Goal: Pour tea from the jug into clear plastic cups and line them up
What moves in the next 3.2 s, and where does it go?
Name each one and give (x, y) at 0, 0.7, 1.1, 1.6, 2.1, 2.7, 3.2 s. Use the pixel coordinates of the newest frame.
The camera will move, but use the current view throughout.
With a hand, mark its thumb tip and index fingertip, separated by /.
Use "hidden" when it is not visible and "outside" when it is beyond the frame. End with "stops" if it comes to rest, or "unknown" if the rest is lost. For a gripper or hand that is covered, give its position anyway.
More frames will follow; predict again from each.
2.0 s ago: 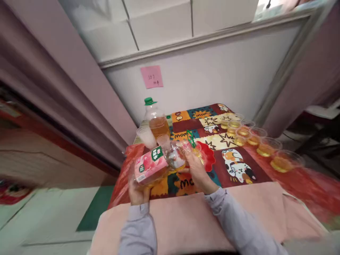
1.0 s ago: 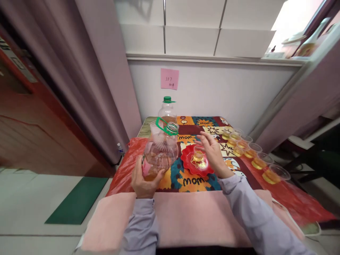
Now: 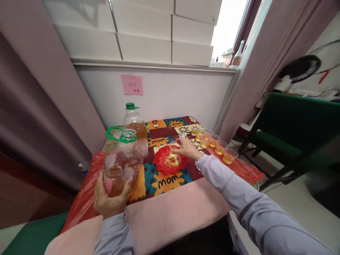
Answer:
clear tea jug with pink label and green handle: (122, 166) (123, 166) (123, 166) (124, 166) (127, 168) (127, 167) (131, 167)
small clear plastic cup: (174, 153) (212, 146) (212, 146) (211, 149) stops
right hand: (171, 151)/(175, 143) (209, 149)/(212, 143) (208, 147)/(213, 143) (184, 142)/(185, 139) (145, 148)/(141, 148) (146, 144)/(145, 144) (171, 154)/(172, 156)

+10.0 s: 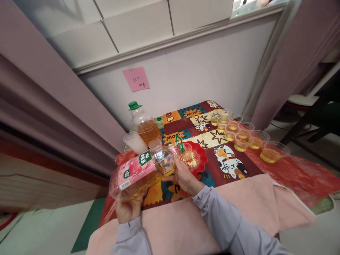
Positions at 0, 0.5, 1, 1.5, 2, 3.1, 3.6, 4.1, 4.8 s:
right hand: (173, 153)/(163, 155) (173, 153)/(163, 155) (173, 153)/(164, 154) (173, 154)/(164, 154) (173, 154)/(164, 154) (173, 153)/(164, 154) (173, 153)/(163, 156) (173, 155)/(169, 151) (160, 161)/(165, 150)

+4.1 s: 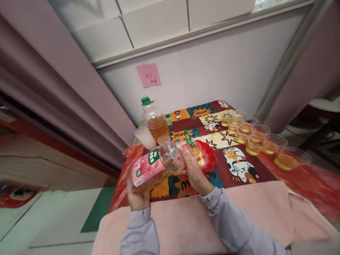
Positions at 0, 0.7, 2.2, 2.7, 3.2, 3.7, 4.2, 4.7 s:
clear tea jug with pink label and green handle: (159, 163) (157, 166) (149, 162) (147, 164) (147, 162) (147, 163) (149, 165) (151, 163)
small clear plastic cup: (197, 151) (197, 151) (225, 147) (268, 156) (266, 155) (268, 158) stops
right hand: (183, 151)/(178, 147) (170, 156)/(174, 146) (219, 148)/(223, 128) (262, 157)/(266, 138) (264, 156)/(267, 142) (202, 152)/(199, 146) (165, 146)/(165, 146) unknown

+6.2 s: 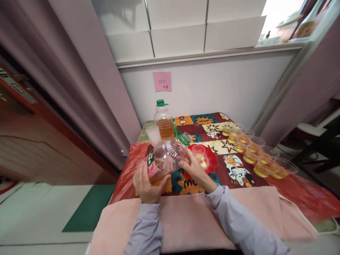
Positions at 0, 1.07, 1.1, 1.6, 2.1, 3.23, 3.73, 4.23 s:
left hand: (168, 173)/(146, 163) (148, 165)/(150, 159) (148, 165)/(149, 159) (145, 164)/(143, 155) (144, 161)/(147, 155) unknown
right hand: (178, 162)/(178, 146) (183, 159)/(186, 141) (183, 159)/(186, 141) (185, 156)/(185, 143) (182, 157)/(183, 146) (182, 157)/(181, 148) stops

